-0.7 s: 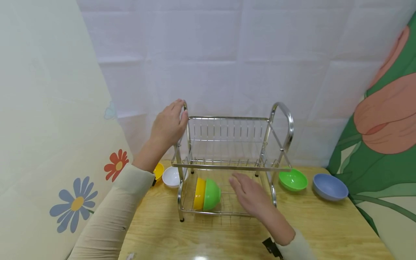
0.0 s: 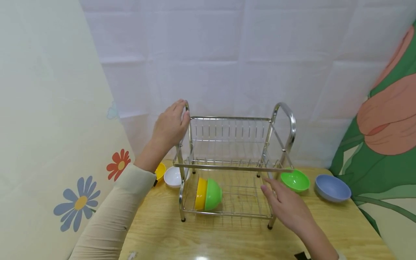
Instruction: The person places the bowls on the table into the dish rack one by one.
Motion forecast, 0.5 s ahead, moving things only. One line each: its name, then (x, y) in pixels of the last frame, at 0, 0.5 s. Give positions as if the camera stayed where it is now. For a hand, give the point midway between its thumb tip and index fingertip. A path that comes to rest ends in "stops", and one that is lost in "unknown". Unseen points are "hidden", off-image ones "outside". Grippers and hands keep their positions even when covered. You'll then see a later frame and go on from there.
right hand: (266, 182) (292, 184)

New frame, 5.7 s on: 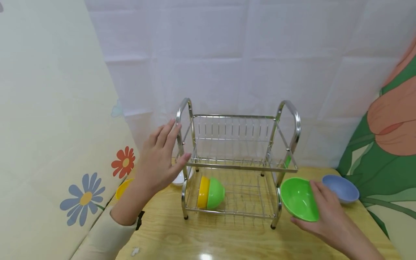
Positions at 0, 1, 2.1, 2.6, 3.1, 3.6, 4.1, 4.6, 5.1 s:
green plastic bowl: hidden (255, 210) (234, 212) (231, 206) (234, 205) (236, 202) (238, 203) (239, 201) (239, 198)

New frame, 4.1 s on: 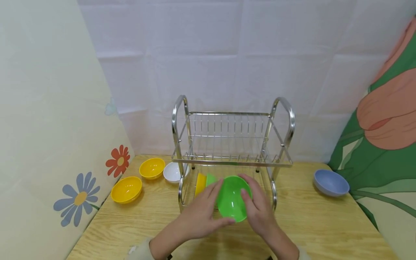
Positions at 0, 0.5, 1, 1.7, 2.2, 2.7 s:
green plastic bowl: (235, 199) (236, 196) (235, 194) (229, 191) (226, 191) (224, 194)
left hand: (231, 199) (222, 194) (211, 166) (201, 117) (194, 107) (191, 104)
right hand: (241, 183) (240, 181) (234, 180) (227, 174) (225, 176) (221, 180)

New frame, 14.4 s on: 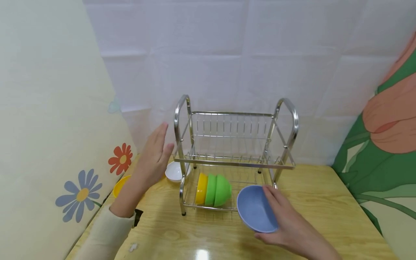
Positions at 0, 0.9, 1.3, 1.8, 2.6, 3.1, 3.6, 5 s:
blue plastic bowl: (257, 209) (238, 204) (231, 203) (228, 203) (225, 198) (229, 197) (231, 199) (250, 195)
left hand: (172, 134) (210, 189) (224, 201) (226, 204) (222, 201) (225, 201) (227, 203) (181, 175)
right hand: (260, 211) (240, 207) (234, 206) (230, 205) (242, 188) (245, 183) (244, 184) (253, 179)

